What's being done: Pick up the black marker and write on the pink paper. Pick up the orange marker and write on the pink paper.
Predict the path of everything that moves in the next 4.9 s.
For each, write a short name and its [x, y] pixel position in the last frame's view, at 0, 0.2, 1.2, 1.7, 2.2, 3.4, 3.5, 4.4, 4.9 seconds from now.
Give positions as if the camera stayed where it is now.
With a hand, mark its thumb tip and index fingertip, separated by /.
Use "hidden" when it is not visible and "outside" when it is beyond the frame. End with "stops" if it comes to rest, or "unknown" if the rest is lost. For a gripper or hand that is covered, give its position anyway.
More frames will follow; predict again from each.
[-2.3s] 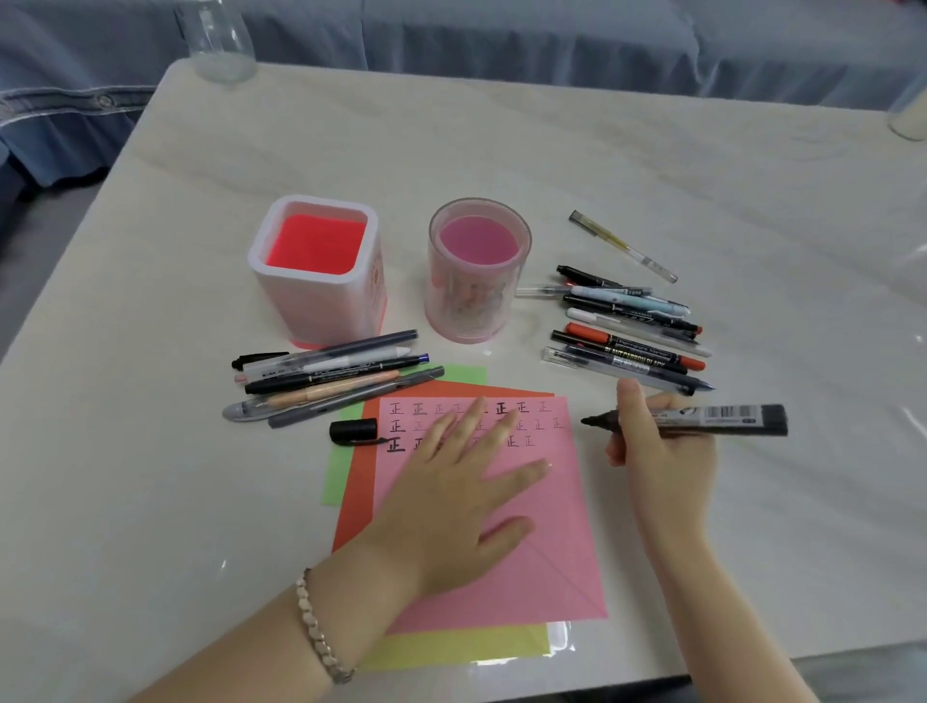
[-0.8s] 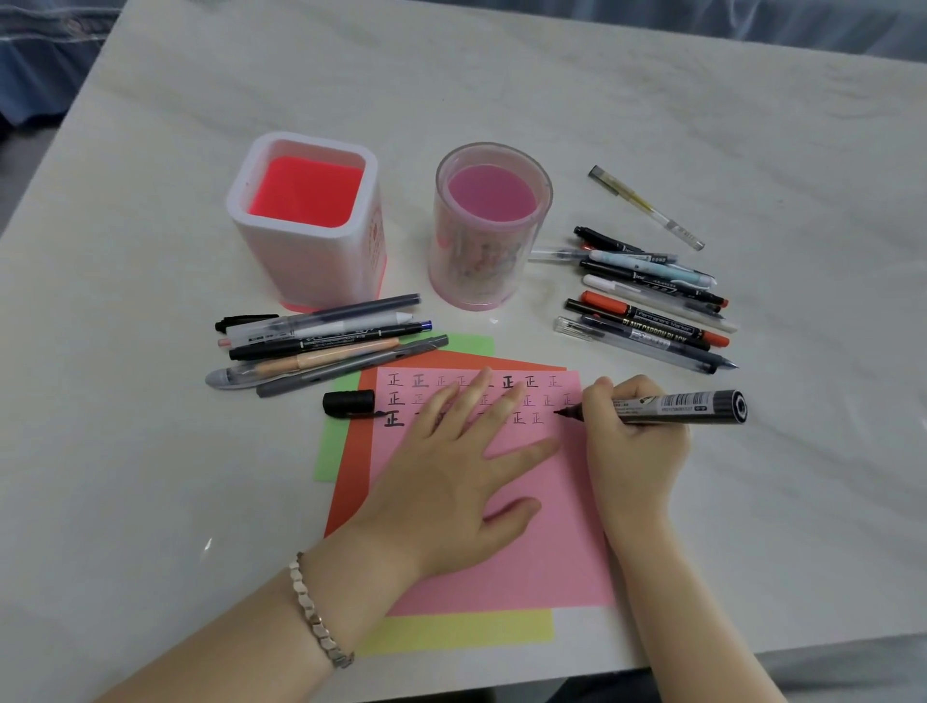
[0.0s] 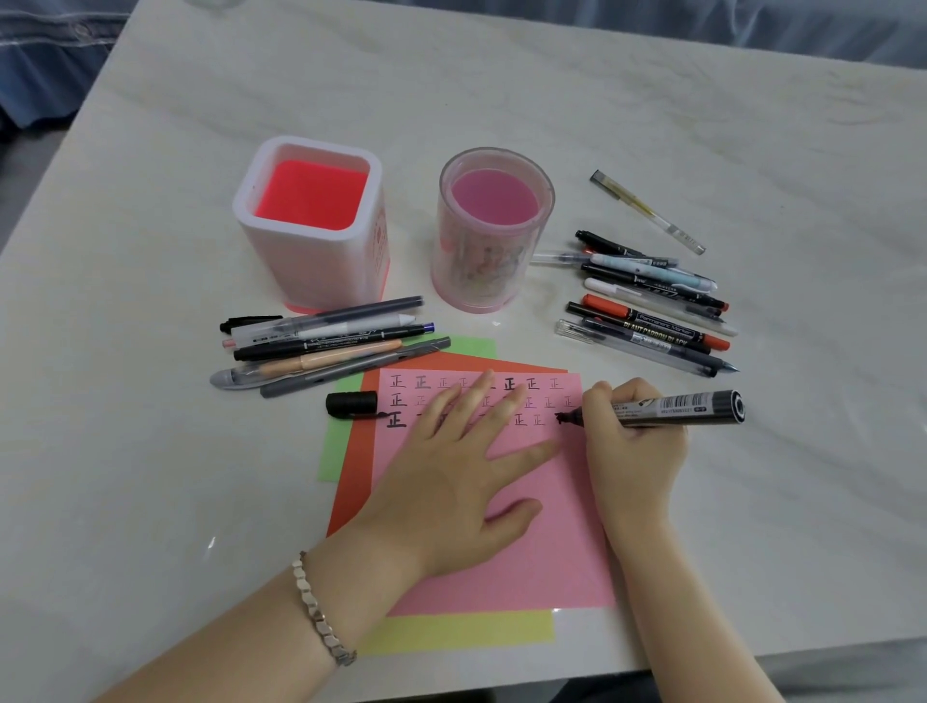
black whiteboard marker: [659, 410] [665, 412] [697, 422] [692, 430] [660, 440] [684, 456] [693, 457] [614, 436] [353, 346]
black marker cap: [352, 404] [352, 404] [352, 404] [357, 410] [401, 411] [502, 430] [511, 435] [520, 441] [276, 363]
left hand: [536, 494]/[553, 441] [534, 494]/[554, 442] [524, 474]/[538, 434] [334, 424]/[349, 406] [401, 430]/[419, 399] [532, 441]/[531, 425] [540, 447]/[547, 434] [514, 424]/[521, 459] [289, 367]/[305, 341]
right hand: [597, 387]/[600, 423] [600, 393]/[602, 425] [634, 372]/[631, 398] [605, 384]/[616, 414] [577, 379]/[562, 409] [627, 411]/[600, 450] [640, 413]/[609, 451] [574, 409]/[567, 435] [654, 337]/[630, 298]

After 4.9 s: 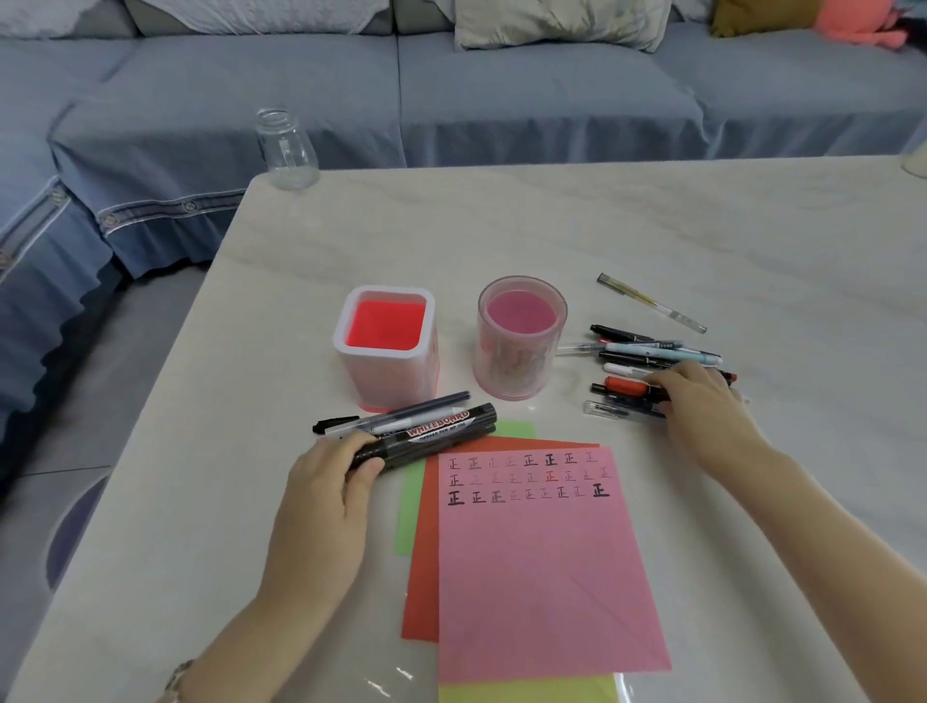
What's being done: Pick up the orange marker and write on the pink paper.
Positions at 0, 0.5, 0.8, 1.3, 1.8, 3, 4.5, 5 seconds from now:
orange and black marker: [659, 393] [632, 413] [558, 496] [587, 518] [552, 545] [590, 527] [537, 514] [544, 514]
orange marker cap: [626, 386] [587, 391] [491, 482] [502, 538] [474, 570] [356, 496] stops
left hand: [371, 457]/[382, 435] [377, 465]/[362, 432] [478, 476]/[476, 417] [545, 534]/[549, 535] [535, 568]/[543, 583] [471, 590]/[487, 549] [460, 588]/[489, 552] [461, 587]/[487, 551]
right hand: [672, 409]/[645, 376] [616, 417]/[597, 391] [528, 497]/[492, 483] [496, 468]/[542, 525] [505, 513]/[541, 553] [535, 469]/[530, 485] [500, 488]/[522, 520] [508, 493]/[523, 524]

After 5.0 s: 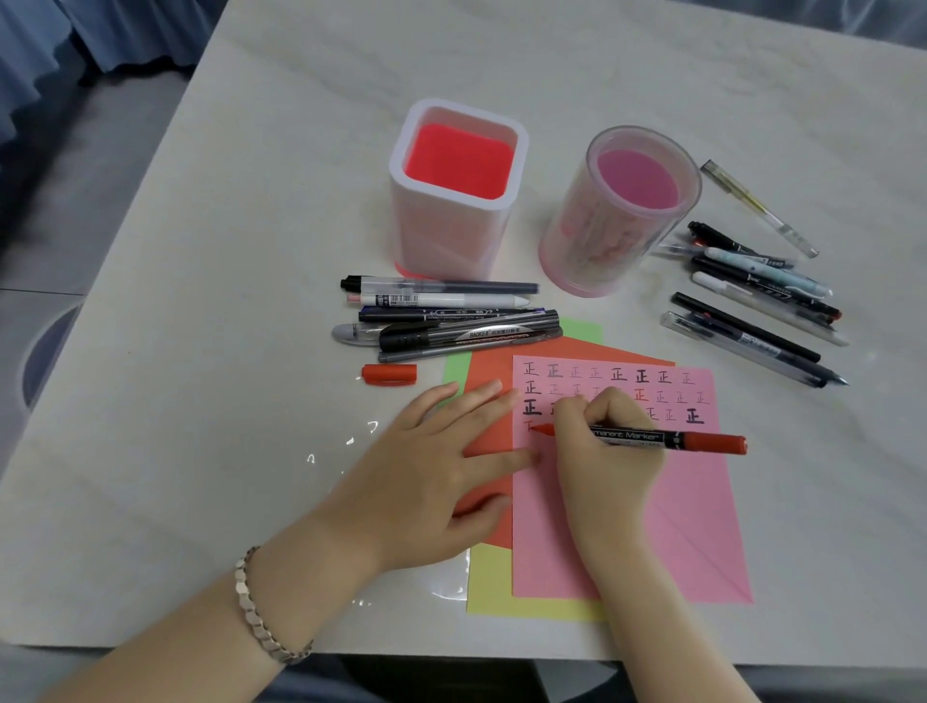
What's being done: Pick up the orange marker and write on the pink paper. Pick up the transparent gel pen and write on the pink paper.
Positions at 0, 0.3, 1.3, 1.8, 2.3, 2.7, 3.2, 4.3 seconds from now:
orange and black marker: [640, 436] [637, 436] [708, 449] [747, 465] [762, 458] [712, 462] [810, 476] [459, 296]
orange marker cap: [388, 374] [388, 374] [388, 374] [394, 386] [538, 420] [581, 451] [683, 483] [397, 302]
transparent gel pen: [743, 351] [743, 351] [743, 351] [743, 351] [743, 351] [743, 351] [743, 351] [713, 355]
left hand: [502, 490]/[531, 457] [503, 492]/[531, 459] [492, 466]/[519, 438] [406, 391]/[394, 382] [557, 441]/[587, 408] [612, 462]/[628, 445] [706, 470]/[699, 518] [437, 330]/[440, 308]
right hand: [568, 401]/[592, 439] [561, 397]/[586, 437] [625, 386]/[629, 428] [651, 401]/[672, 445] [858, 408]/[674, 421] [727, 399]/[646, 451] [797, 415]/[722, 476] [719, 361]/[714, 346]

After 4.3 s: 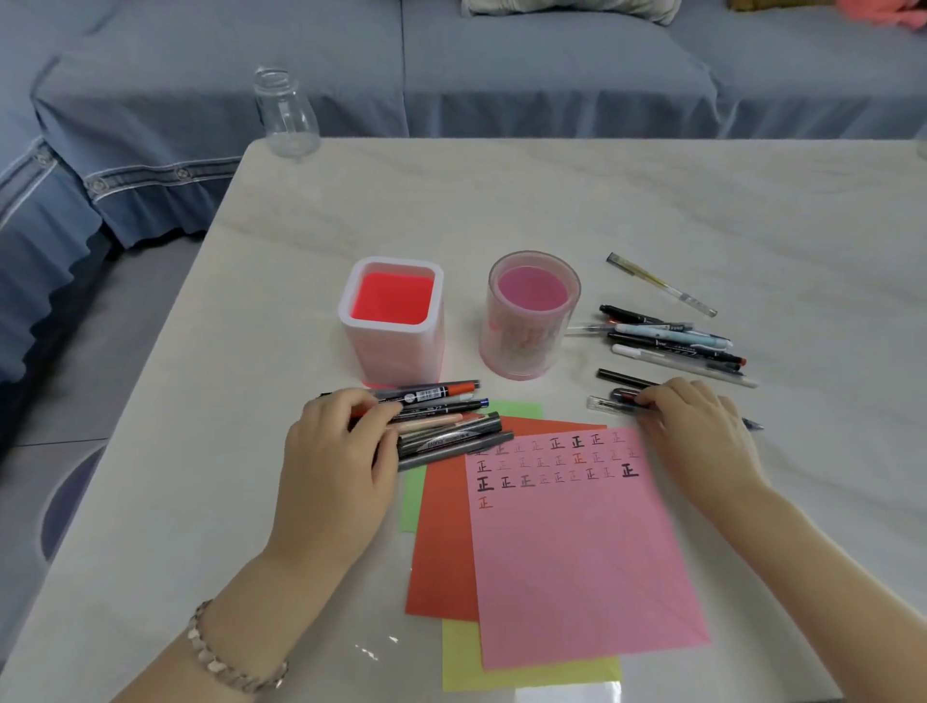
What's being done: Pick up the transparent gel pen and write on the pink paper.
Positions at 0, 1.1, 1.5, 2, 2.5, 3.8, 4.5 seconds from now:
transparent gel pen: [645, 412] [638, 468] [629, 488] [572, 549] [649, 509] [593, 489] [601, 509]
clear pen cap: [607, 404] hidden hidden hidden [385, 483] stops
left hand: [387, 429]/[392, 410] [551, 502]/[563, 510] [550, 527]/[547, 542] [397, 484]/[407, 470] [502, 560]/[518, 515] [500, 560]/[518, 518] [500, 562]/[518, 525]
right hand: [648, 417]/[642, 404] [549, 427]/[560, 484] [523, 456]/[553, 515] [509, 552]/[532, 505] [586, 460]/[578, 437] [534, 463]/[554, 496] [537, 479]/[550, 471]

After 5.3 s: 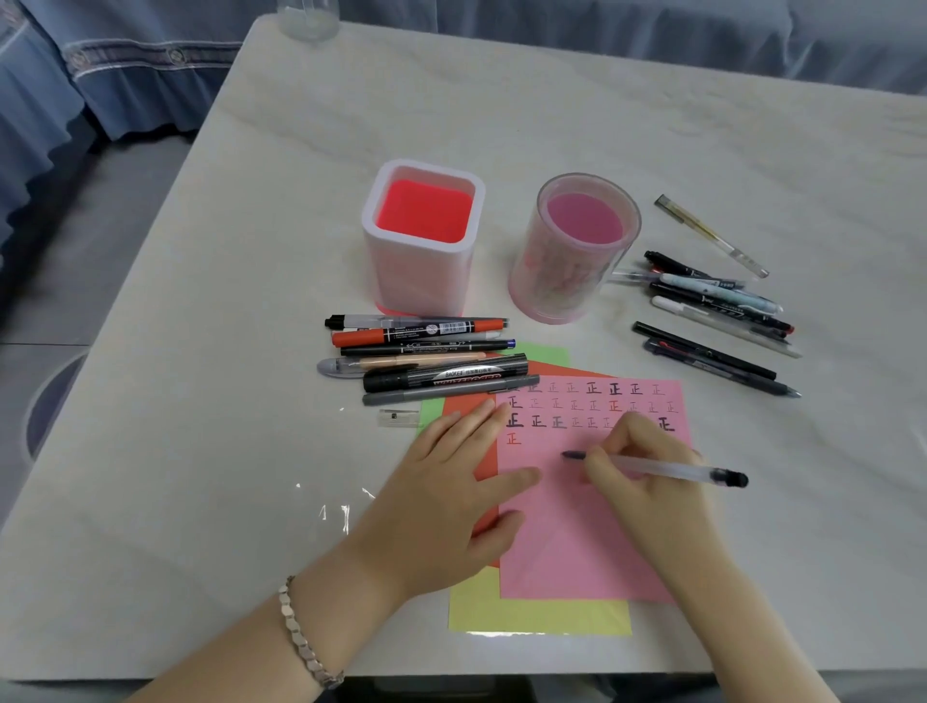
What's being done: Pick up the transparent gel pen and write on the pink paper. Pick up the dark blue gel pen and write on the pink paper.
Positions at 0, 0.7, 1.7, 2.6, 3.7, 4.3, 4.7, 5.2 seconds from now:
transparent gel pen: [656, 467] [679, 461] [688, 443] [660, 412] hidden hidden hidden hidden
clear pen cap: [400, 417] hidden [487, 423] [530, 385] hidden hidden hidden hidden
dark blue gel pen: [721, 370] [721, 370] [721, 370] [721, 370] [721, 370] [721, 370] [703, 367] [747, 413]
left hand: [516, 509]/[536, 478] [442, 441]/[464, 407] [507, 424]/[515, 412] [524, 379]/[536, 368] [19, 320]/[27, 297] [520, 456]/[516, 404] [530, 482]/[513, 425] [526, 479]/[513, 422]
right hand: [588, 457]/[604, 469] [592, 443]/[601, 454] [676, 443]/[609, 427] [619, 385]/[561, 391] [263, 392]/[233, 402] [654, 385]/[632, 373] [678, 365]/[678, 347] [730, 310]/[709, 341]

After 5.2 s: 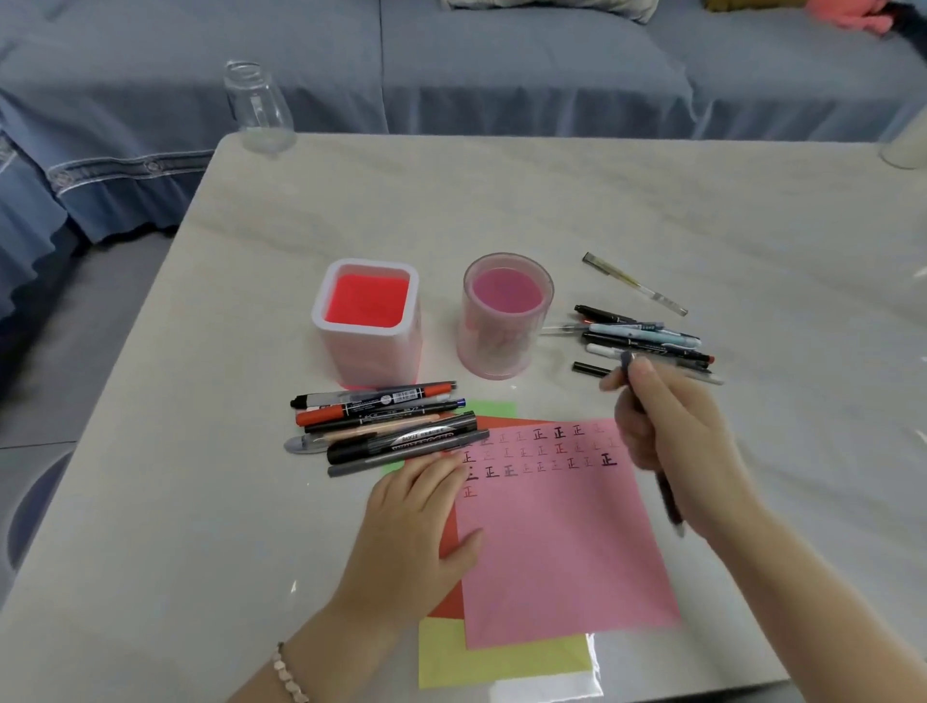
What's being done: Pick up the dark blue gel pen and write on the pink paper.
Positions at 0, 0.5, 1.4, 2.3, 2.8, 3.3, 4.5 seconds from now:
dark blue gel pen: [653, 446] [582, 482] [602, 480] [512, 489] [506, 486] [511, 484] [522, 479]
right hand: [625, 360]/[610, 388] [609, 401]/[602, 424] [567, 423]/[595, 447] [512, 453]/[521, 487] [509, 455]/[521, 489] [510, 464]/[522, 491] [517, 462]/[530, 490]

